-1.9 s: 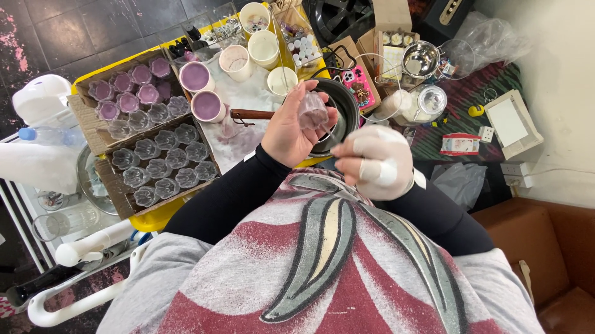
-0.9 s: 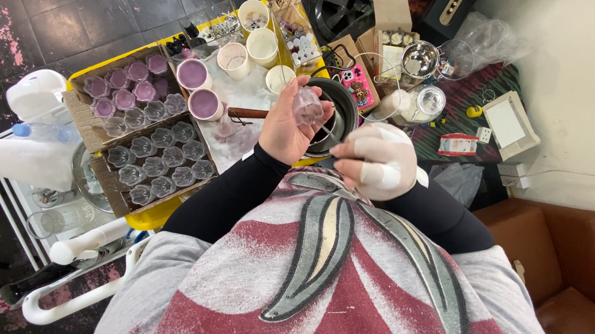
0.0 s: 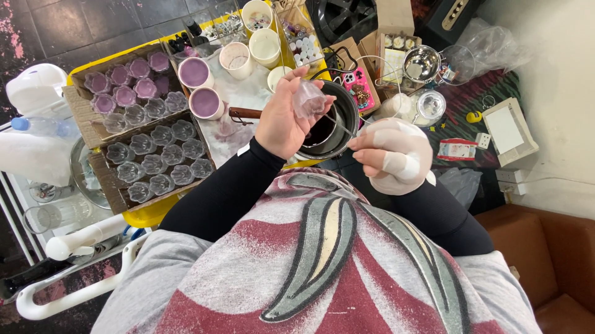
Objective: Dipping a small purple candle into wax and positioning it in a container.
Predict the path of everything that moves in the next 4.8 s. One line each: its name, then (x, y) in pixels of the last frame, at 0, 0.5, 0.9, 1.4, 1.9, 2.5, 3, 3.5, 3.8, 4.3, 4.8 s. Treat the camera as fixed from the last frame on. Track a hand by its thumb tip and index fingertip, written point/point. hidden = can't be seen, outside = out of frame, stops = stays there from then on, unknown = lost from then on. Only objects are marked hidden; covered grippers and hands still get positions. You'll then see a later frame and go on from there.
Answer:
clear flower-shaped plastic cup: (309, 99) (304, 92) (284, 106) (278, 114) (279, 117) (276, 117) (280, 121) stops
long thin metal spoon: (351, 135) (356, 135) (350, 105) (344, 106) (344, 108) (348, 110) (349, 113) (365, 100) (368, 103) (367, 104) (375, 103)
small purple wax piece: hidden (309, 131) (309, 131) (309, 131) (309, 131) (309, 131) (309, 131) (321, 105) (324, 106) hidden hidden
left hand: (291, 80)/(304, 70) (287, 75)/(296, 62) (263, 88)/(272, 75) (256, 97)/(265, 83) (256, 101)/(272, 90) (253, 102)/(268, 89) (256, 103)/(272, 92) (257, 103)/(273, 93) (261, 102)/(280, 92) stops
right hand: (356, 167)/(360, 154) (358, 159)/(363, 152) (358, 90)/(350, 85) (354, 91)/(347, 90) (354, 94)/(346, 90) (357, 98)/(350, 95) (356, 99)/(348, 96) (396, 85)/(390, 78) (393, 95)/(386, 86) (391, 93)/(384, 84) (410, 82)/(401, 74)

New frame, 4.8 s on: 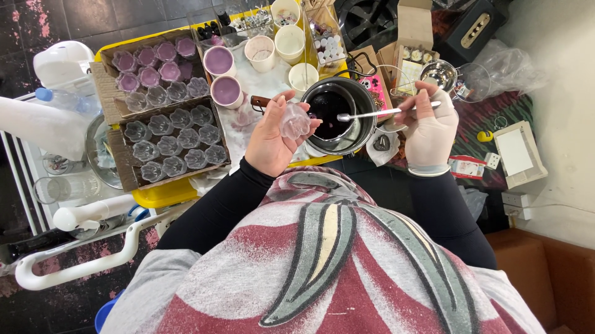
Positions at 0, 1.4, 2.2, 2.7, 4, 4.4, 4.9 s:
clear flower-shaped plastic cup: (294, 122) (310, 112) (311, 114) (316, 116) (312, 103) stops
long thin metal spoon: (388, 111) (335, 148) (349, 146) (338, 148) (332, 140) (328, 149) (351, 139)
left hand: (275, 101)/(292, 95) (288, 84)/(310, 86) (286, 86)/(307, 88) (292, 89)/(314, 91) (296, 94)/(294, 75) (306, 99)/(296, 79) (321, 107)/(303, 79)
right hand: (425, 93)/(417, 85) (340, 196)/(340, 173) (358, 192)/(361, 173) (353, 182)/(357, 167) (318, 193)/(325, 176) (318, 192)/(322, 188) (332, 191)/(347, 170)

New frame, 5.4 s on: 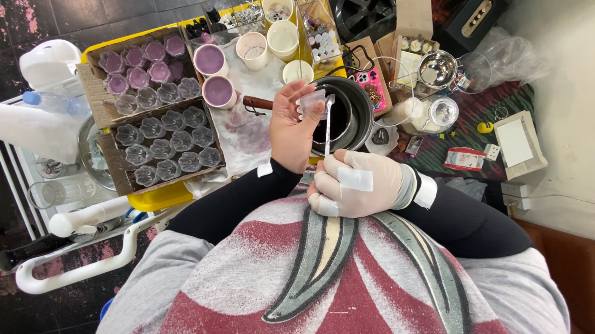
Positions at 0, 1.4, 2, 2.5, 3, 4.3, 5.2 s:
clear flower-shaped plastic cup: (311, 104) (322, 111) (321, 113) (319, 108) (310, 112) (310, 116) (310, 112)
long thin metal spoon: (328, 141) (390, 94) (389, 96) (410, 99) (360, 140) (339, 149) (338, 140)
left hand: (321, 105)/(304, 82) (327, 116)/(311, 84) (327, 119)/(309, 84) (288, 95)/(310, 87) (285, 80)/(316, 82) (272, 89)/(309, 79) (270, 89)/(306, 77)
right hand: (322, 191)/(318, 187) (476, 84)/(449, 92) (471, 82)/(446, 90) (500, 97)/(463, 101) (400, 190)/(390, 165) (357, 189)/(356, 169) (347, 193)/(347, 164)

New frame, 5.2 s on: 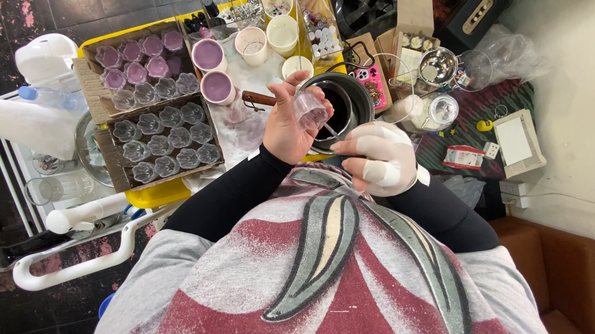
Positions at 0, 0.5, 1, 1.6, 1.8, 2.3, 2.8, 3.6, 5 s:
long thin metal spoon: (337, 138) (343, 138) (347, 144) (354, 142) (349, 140) (348, 149) (353, 148) (340, 147) (326, 160)
left hand: (270, 86)/(306, 74) (267, 88)/(304, 76) (271, 89)/(304, 78) (275, 89)/(307, 80) (278, 89)/(310, 79) (276, 88)/(308, 78) (272, 88)/(304, 78) (283, 84)/(313, 86) (285, 77)/(308, 76)
right hand: (347, 192)/(347, 163) (372, 180)/(363, 159) (378, 188)/(367, 166) (388, 186)/(377, 162) (371, 181)/(365, 160) (373, 195)/(367, 171) (383, 195)/(375, 172) (345, 196)/(352, 170) (331, 221)/(327, 200)

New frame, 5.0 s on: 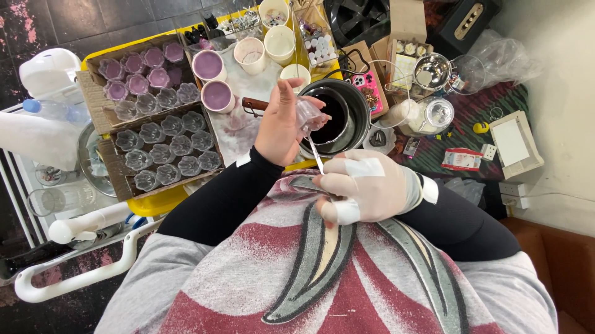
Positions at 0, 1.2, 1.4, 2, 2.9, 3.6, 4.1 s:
long thin metal spoon: (320, 164) (350, 136) (359, 126) (366, 136) (331, 153) (343, 137) (340, 139)
left hand: (278, 84)/(301, 82) (272, 84)/(296, 81) (273, 84)/(298, 81) (274, 83)/(299, 84) (290, 88)/(305, 77) (289, 94)/(301, 80) (291, 95)/(302, 83)
right hand: (327, 223)/(322, 203) (393, 163)/(371, 148) (406, 149)/(381, 137) (443, 168)/(406, 152) (342, 207)/(344, 179) (362, 177)/(357, 157) (358, 179)/(356, 159)

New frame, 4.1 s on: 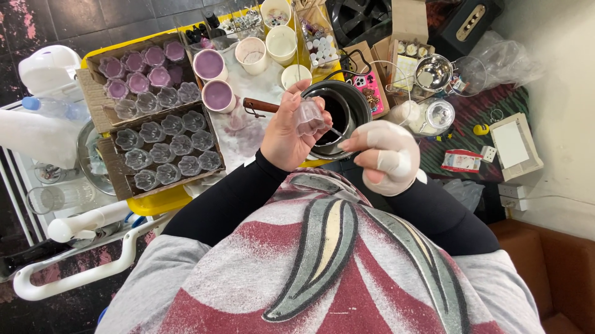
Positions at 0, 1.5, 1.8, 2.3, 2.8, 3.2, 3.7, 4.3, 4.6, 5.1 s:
long thin metal spoon: (344, 139) (327, 163) (328, 161) (324, 160) (335, 160) (345, 162) (379, 127) (328, 144) (337, 152) (335, 155)
left hand: (295, 95)/(306, 83) (304, 95)/(312, 89) (308, 99)/(316, 92) (305, 94)/(313, 87) (299, 92)/(307, 82) (300, 92)/(307, 83) (286, 87)/(304, 78) (295, 90)/(306, 82) (292, 93)/(301, 83) (296, 96)/(303, 86)
right hand: (362, 180)/(359, 159) (328, 208)/(327, 197) (332, 214)/(326, 199) (327, 206)/(326, 198) (337, 221)/(346, 190) (355, 220)/(357, 187) (467, 137)/(431, 132) (328, 195)/(335, 169) (349, 197)/(351, 174) (347, 206)/(347, 180)

